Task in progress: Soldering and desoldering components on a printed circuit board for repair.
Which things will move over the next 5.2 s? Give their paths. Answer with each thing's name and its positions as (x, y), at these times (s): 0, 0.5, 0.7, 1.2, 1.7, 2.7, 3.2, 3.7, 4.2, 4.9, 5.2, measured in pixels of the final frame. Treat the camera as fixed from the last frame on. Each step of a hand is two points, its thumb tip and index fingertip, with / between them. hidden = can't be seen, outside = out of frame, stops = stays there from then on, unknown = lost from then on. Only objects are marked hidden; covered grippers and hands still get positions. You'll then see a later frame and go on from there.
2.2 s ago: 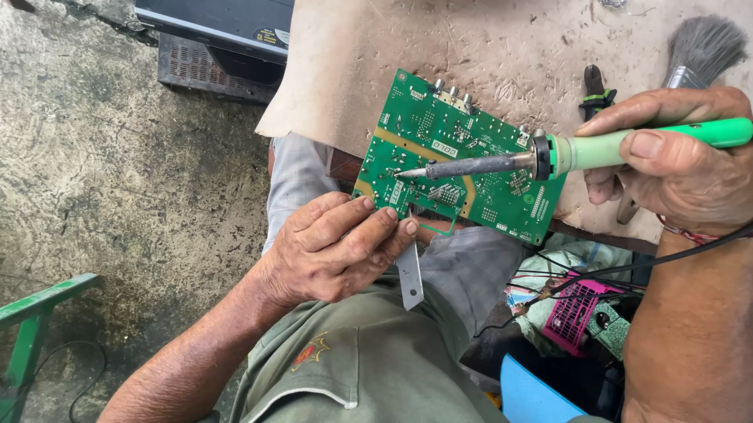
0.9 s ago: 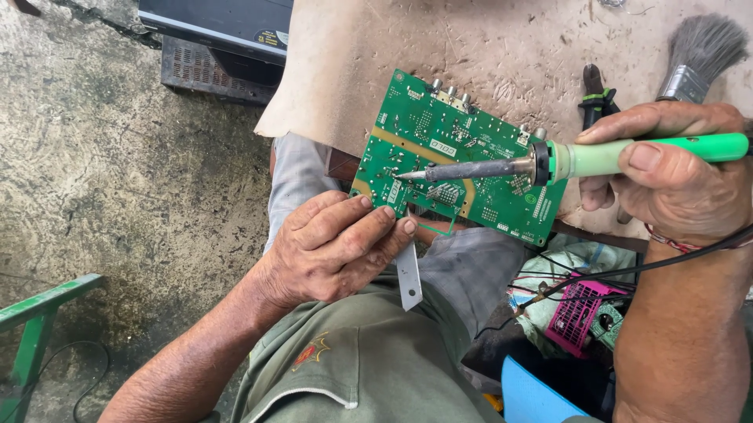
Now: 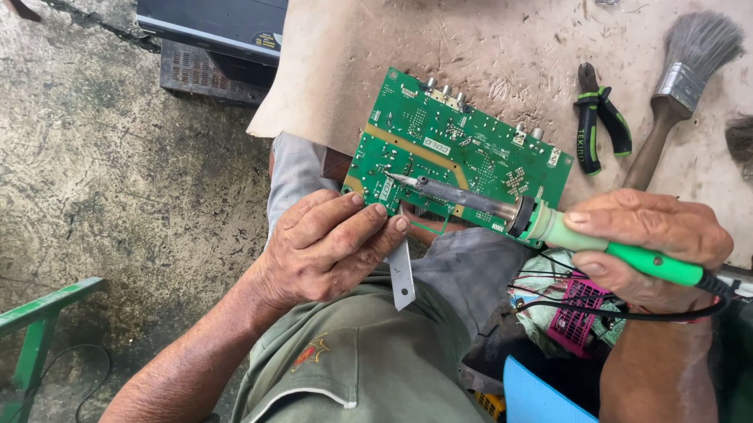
green-handled soldering iron: (553, 228) (528, 254) (526, 254) (527, 254) (569, 253) (532, 276) (535, 277) (533, 278) (531, 277) (535, 275) (565, 268)
left hand: (392, 227)/(404, 225) (389, 224)/(403, 222) (390, 224)/(403, 222) (379, 234)/(398, 227) (377, 232)/(396, 225) (375, 235)/(393, 224) (378, 236)/(394, 225) (394, 235)/(408, 225) stops
right hand: (569, 255)/(577, 216) (519, 292)/(544, 260) (519, 293)/(541, 263) (524, 290)/(547, 259) (554, 260)/(599, 260) (550, 319)/(561, 282) (561, 311)/(574, 275) (562, 314)/(566, 276) (561, 313)/(562, 276) (564, 309)/(562, 273) (603, 297)/(594, 259)

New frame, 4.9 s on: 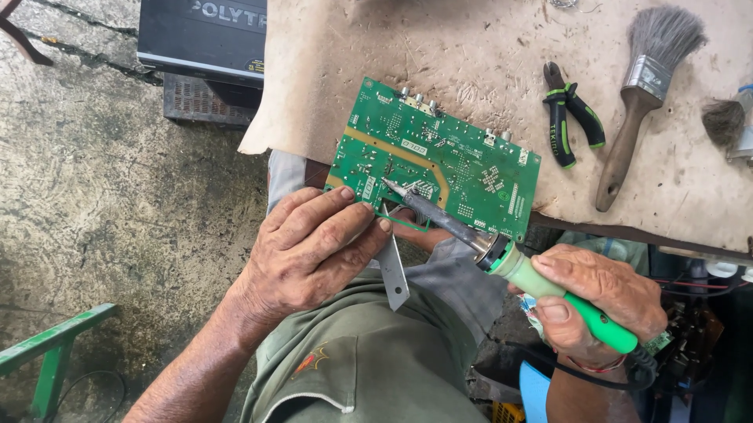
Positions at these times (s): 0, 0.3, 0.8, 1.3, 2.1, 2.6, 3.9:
green printed circuit board: (432, 166) (431, 165) (430, 166) (429, 165) (433, 164) (450, 164) (514, 113)
green-handled soldering iron: (516, 267) (546, 258) (527, 251) (526, 249) (522, 250) (618, 173) (659, 99)
silver utility knife blade: (392, 268) (391, 268) (390, 267) (388, 267) (389, 266) (396, 264) (468, 207)
left hand: (379, 232)/(387, 227) (378, 233)/(388, 226) (380, 230)/(387, 227) (376, 231)/(385, 229) (380, 233)/(388, 228) (378, 223)/(389, 226) (454, 172)/(457, 171)
right hand: (545, 297)/(543, 264) (583, 283)/(574, 248) (563, 272)/(551, 242) (562, 272)/(548, 239) (560, 271)/(544, 239) (560, 222)/(606, 192) (580, 149)/(641, 121)

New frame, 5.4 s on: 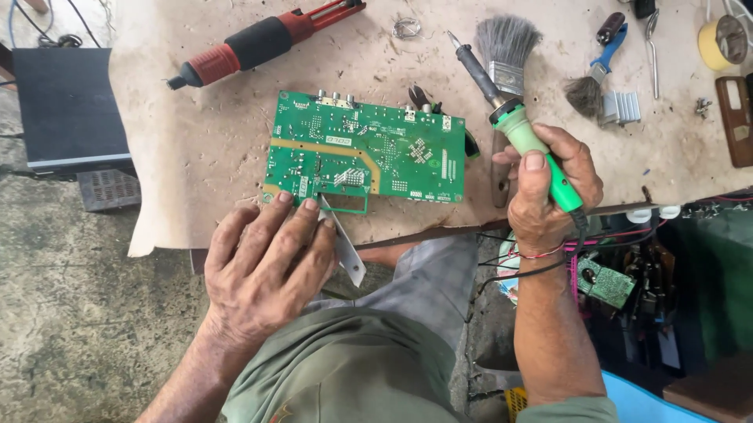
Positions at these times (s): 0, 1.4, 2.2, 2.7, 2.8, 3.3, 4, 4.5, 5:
green-handled soldering iron: (518, 132) (509, 130) (510, 131) (501, 133) stops
left hand: (335, 241)/(332, 227) (327, 224)/(330, 218) (326, 225)/(329, 218) (328, 229)/(330, 218) stops
right hand: (534, 155)/(534, 130) (522, 149)/(526, 127) (520, 153)/(526, 131) (507, 154)/(514, 138) (508, 155)/(515, 138) (506, 153)/(513, 136) (512, 157)/(519, 135) (509, 154)/(518, 133) (507, 152)/(515, 134)

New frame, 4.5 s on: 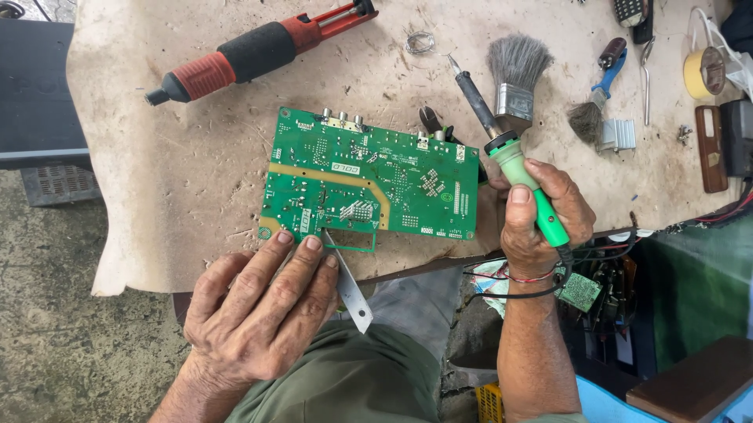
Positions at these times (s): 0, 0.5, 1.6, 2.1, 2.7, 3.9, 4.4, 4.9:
green printed circuit board: (371, 180) (371, 180) (368, 180) (368, 182) (369, 180) (358, 186) (357, 187) (350, 189)
green-handled soldering iron: (512, 163) (513, 163) (510, 159) (518, 149) (518, 148) (544, 278) (492, 296) (490, 286)
silver utility knife blade: (349, 289) (350, 289) (349, 290) (349, 290) (349, 291) (342, 294) (341, 296) (336, 298)
left hand: (333, 278)/(337, 260) (334, 278)/(335, 260) (333, 272)/(335, 260) (331, 274)/(334, 261) (333, 275)/(335, 260) (328, 270)/(329, 255) (327, 271)/(327, 262) (324, 266)/(318, 266)
right hand: (521, 188)/(529, 164) (520, 186)/(526, 165) (521, 182)/(527, 160) (539, 169)/(532, 150) (539, 167)/(533, 148) (587, 313)/(576, 279) (528, 323)/(513, 287) (523, 310)/(513, 274)

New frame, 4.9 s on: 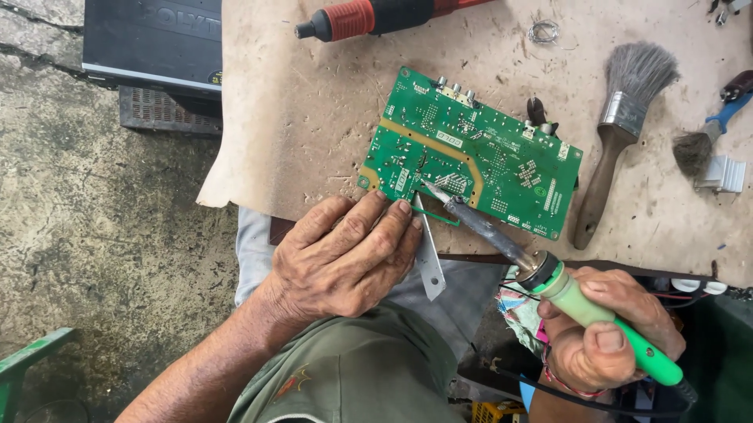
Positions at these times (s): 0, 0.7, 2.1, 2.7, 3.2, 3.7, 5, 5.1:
green printed circuit board: (468, 156) (471, 156) (467, 154) (467, 152) (459, 148) (485, 165) (548, 120) (550, 113)
green-handled soldering iron: (564, 291) (559, 278) (551, 274) (553, 276) (552, 280) (612, 313) (716, 115) (720, 107)
silver utility knife blade: (427, 258) (429, 258) (427, 256) (428, 254) (425, 258) (436, 261) (419, 174) (430, 172)
left hand: (422, 225)/(416, 224) (420, 227)/(416, 223) (418, 230)/(416, 224) (419, 228)/(416, 224) (420, 222)/(405, 228) (423, 242)/(426, 228) (413, 180)/(426, 160) (429, 180)/(449, 161)
right hand: (598, 322)/(590, 286) (593, 309)/(585, 277) (581, 304)/(575, 270) (582, 302)/(582, 271) (589, 312)/(589, 277) (620, 395)/(653, 348) (622, 151)/(682, 136) (634, 145)/(693, 124)

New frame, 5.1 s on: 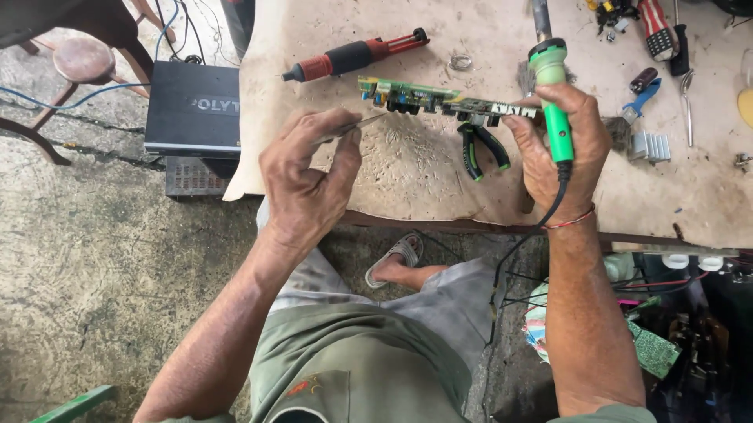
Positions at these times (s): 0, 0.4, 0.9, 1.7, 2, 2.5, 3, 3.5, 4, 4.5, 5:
green printed circuit board: (449, 100) (447, 98) (455, 103) (454, 112) (431, 140) (418, 139) (405, 139) stops
green-handled soldering iron: (549, 73) (545, 68) (543, 71) (542, 82) (519, 139) (528, 243) (508, 246) (494, 242) (490, 243) stops
silver utility knife blade: (351, 126) (389, 139) hidden hidden (398, 209) (384, 217) (376, 220) stops
left hand: (352, 132)/(360, 117) (389, 129)/(403, 115) (405, 104)/(411, 96) (416, 125)/(407, 119) (385, 189)/(393, 176) (380, 191)/(379, 185) (372, 197)/(374, 189) stops
right hand: (512, 111)/(538, 87) (508, 108)/(536, 85) (503, 117)/(533, 96) (502, 127)/(531, 106) (482, 177)/(506, 161) (547, 263)/(514, 256) (536, 272)/(533, 245) (519, 265)/(515, 244) (515, 266)/(514, 243) (508, 265)/(510, 243) (508, 273)/(511, 246)

